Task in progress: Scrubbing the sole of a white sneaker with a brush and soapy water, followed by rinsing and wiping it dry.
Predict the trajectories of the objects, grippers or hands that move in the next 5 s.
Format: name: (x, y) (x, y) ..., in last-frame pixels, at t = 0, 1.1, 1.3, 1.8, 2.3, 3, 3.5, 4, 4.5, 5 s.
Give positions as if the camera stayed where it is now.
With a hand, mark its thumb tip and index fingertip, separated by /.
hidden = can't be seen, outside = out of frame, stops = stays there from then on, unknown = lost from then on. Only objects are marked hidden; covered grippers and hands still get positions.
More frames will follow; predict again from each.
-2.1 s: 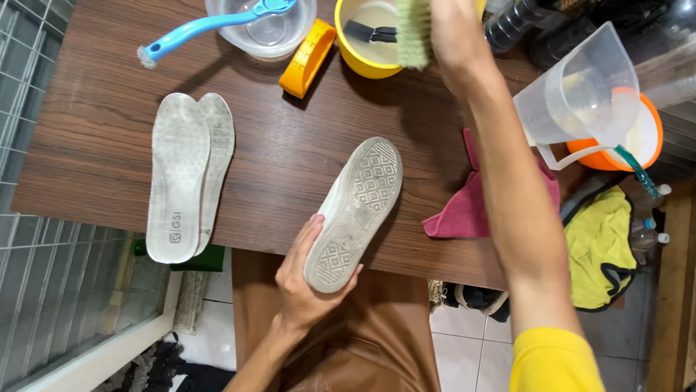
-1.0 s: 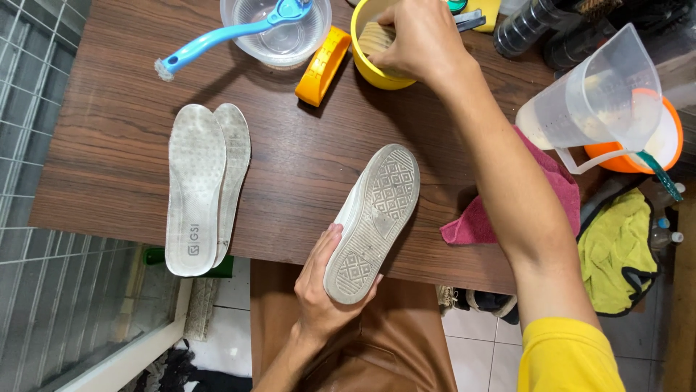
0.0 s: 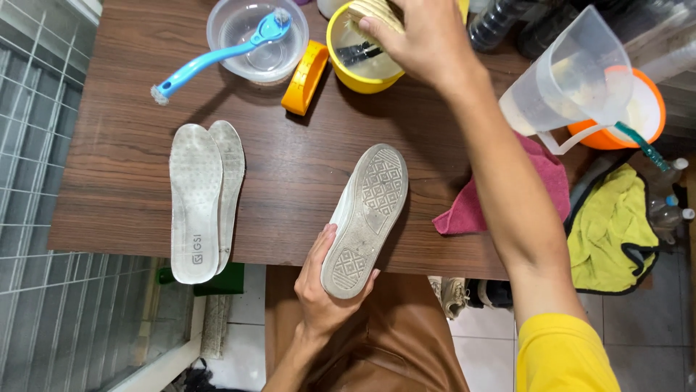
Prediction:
white sneaker: (365, 220) (366, 220) (364, 220) (364, 218) (370, 215) (369, 216) (372, 219) (376, 221) (373, 243) (374, 244)
wooden scrub brush: (377, 15) (410, 130) (416, 152) (390, 195) (363, 244) (366, 235) (382, 235) (370, 263) (388, 246) (369, 297)
left hand: (376, 270)/(330, 235) (376, 273)/(333, 233) (375, 272)/(332, 233) (376, 265)/(333, 234) (380, 276)/(341, 236) (377, 274)/(341, 237) (391, 285)/(344, 243) (389, 278)/(347, 247) (391, 300)/(348, 268) (377, 297)/(347, 270)

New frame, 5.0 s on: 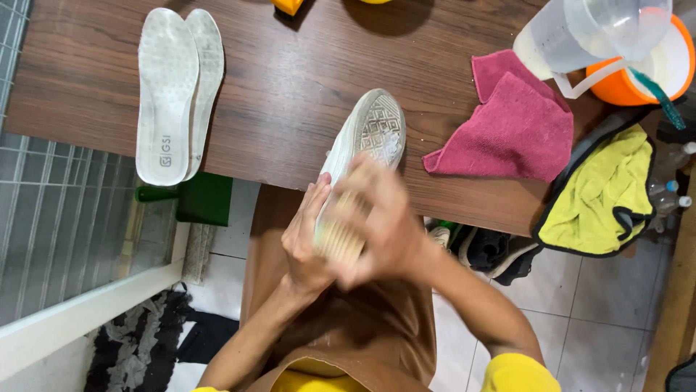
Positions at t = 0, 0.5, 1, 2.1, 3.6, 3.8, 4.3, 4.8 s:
white sneaker: (359, 169) (349, 174) (357, 170) (358, 161) (349, 162) (349, 162) (348, 162) (344, 170)
wooden scrub brush: (346, 220) (372, 170) (354, 203) (349, 222) (348, 196) (353, 184) (350, 197) (345, 223)
left hand: (355, 225)/(327, 193) (366, 240)/(321, 199) (356, 224)/(321, 191) (360, 224)/(338, 189) (353, 216)/(328, 180) (363, 225)/(324, 181) (352, 215)/(316, 178) (350, 229)/(310, 188)
right hand: (332, 248)/(332, 208) (347, 225)/(352, 173) (338, 234)/(338, 190) (332, 258)/(331, 217) (329, 227)/(331, 190) (331, 232)/(329, 192) (330, 232)/(335, 198) (331, 266)/(328, 228)

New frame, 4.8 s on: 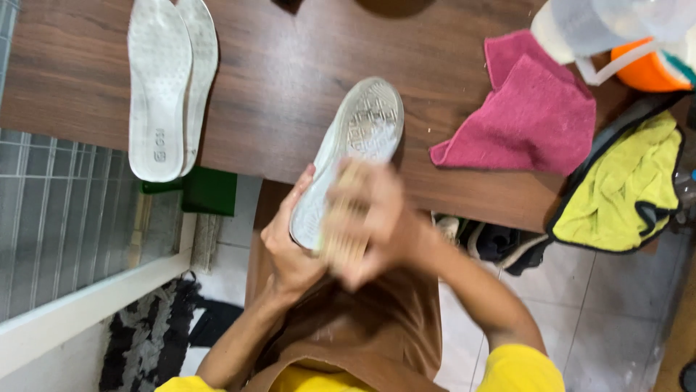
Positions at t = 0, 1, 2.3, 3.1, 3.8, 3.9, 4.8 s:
wooden scrub brush: (346, 220) (342, 205) (386, 139) (389, 137) (364, 157) (335, 202) (335, 187)
left hand: (352, 225)/(309, 182) (341, 224)/(299, 179) (345, 228)/(302, 185) (349, 226)/(302, 181) (348, 228)/(310, 188) (341, 225)/(314, 187) (338, 253)/(300, 199)
right hand: (332, 264)/(329, 225) (327, 239)/(329, 198) (357, 173)/(361, 135) (360, 163)/(368, 133) (337, 185)/(339, 157) (324, 234)/(319, 202) (331, 237)/(313, 193)

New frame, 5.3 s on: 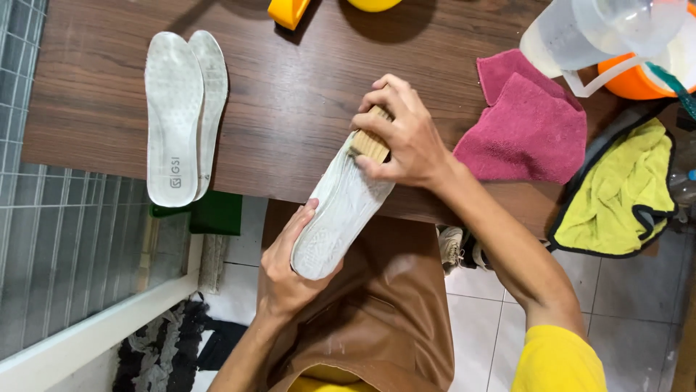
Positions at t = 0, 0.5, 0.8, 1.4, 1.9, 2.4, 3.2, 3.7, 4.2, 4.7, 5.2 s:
white sneaker: (344, 196) (345, 190) (338, 193) (345, 193) (338, 188) (329, 189) (328, 190) (320, 187) (317, 187) (322, 188) (324, 190)
wooden scrub brush: (373, 134) (328, 210) (354, 146) (377, 117) (328, 177) (340, 154) (383, 134) (361, 184) (349, 193) (364, 114) (328, 166)
left hand: (345, 255)/(309, 213) (341, 249)/(305, 212) (341, 246)/(303, 211) (338, 246)/(303, 209) (335, 242)/(299, 208) (333, 241)/(295, 208) (327, 241)/(286, 202) (320, 245)/(281, 200) (315, 243)/(278, 200) (316, 244)/(275, 201) (328, 245)/(285, 210)
right hand: (345, 175)/(347, 140) (322, 231)/(313, 201) (336, 160)/(333, 137) (356, 143)/(353, 108) (324, 198)/(314, 166) (328, 191)/(322, 155) (355, 163)/(357, 138) (344, 212)/(342, 186) (336, 227)/(331, 194) (338, 144)/(337, 112) (318, 193)/(312, 158)

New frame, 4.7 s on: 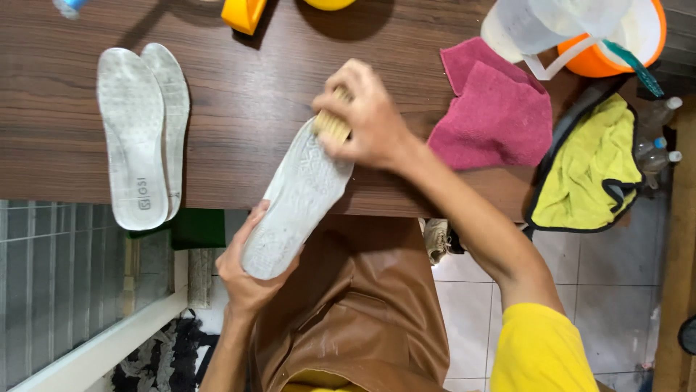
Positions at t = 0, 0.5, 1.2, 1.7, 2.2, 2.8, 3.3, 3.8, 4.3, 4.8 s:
wooden scrub brush: (334, 117) (302, 172) (287, 186) (325, 149) (324, 130) (300, 219) (312, 116) (308, 158) (292, 230) (341, 139)
left hand: (299, 252)/(252, 213) (311, 252)/(263, 221) (312, 248)/(265, 224) (313, 250)/(266, 224) (313, 248)/(268, 223) (307, 263)/(265, 222) (310, 247)/(266, 219) (311, 248)/(264, 215) (296, 243)/(265, 211) (312, 240)/(266, 208)
right hand: (311, 149)/(306, 117) (295, 201)/(284, 166) (284, 205)/(274, 177) (315, 194)/(309, 162) (310, 163)/(306, 130) (292, 255)/(283, 223) (296, 156)/(288, 126) (297, 190)/(289, 155) (288, 265)/(276, 234) (321, 174)/(321, 143)

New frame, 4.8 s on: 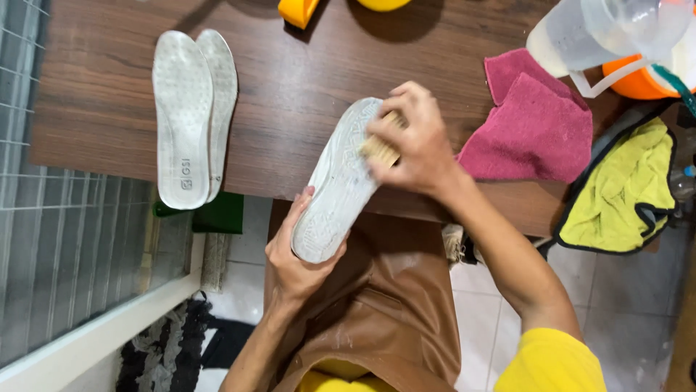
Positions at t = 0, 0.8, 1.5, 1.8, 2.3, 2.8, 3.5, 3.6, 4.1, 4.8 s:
white sneaker: (340, 180) (344, 175) (351, 165) (355, 169) (353, 170) (359, 168) (360, 166) (359, 156) (355, 163) (349, 167)
wooden scrub brush: (384, 140) (382, 150) (361, 189) (336, 234) (373, 147) (348, 191) (363, 175) (330, 244) (326, 233) (322, 271)
left hand: (348, 236)/(308, 200) (349, 229)/(310, 190) (354, 224)/(320, 189) (353, 219)/(324, 188) (357, 222)/(325, 186) (363, 225)/(329, 190) (367, 221)/(332, 185) (365, 219)/(331, 185) (357, 222)/(324, 190) (326, 224)/(313, 191)
right hand: (360, 172)/(364, 143) (352, 185)/(360, 152) (341, 229)/(340, 196) (320, 268)/(317, 233) (346, 187)/(348, 149) (335, 225)/(329, 186) (341, 210)/(339, 173) (318, 275)/(308, 236) (327, 290)/(314, 249) (315, 302)/(303, 267)

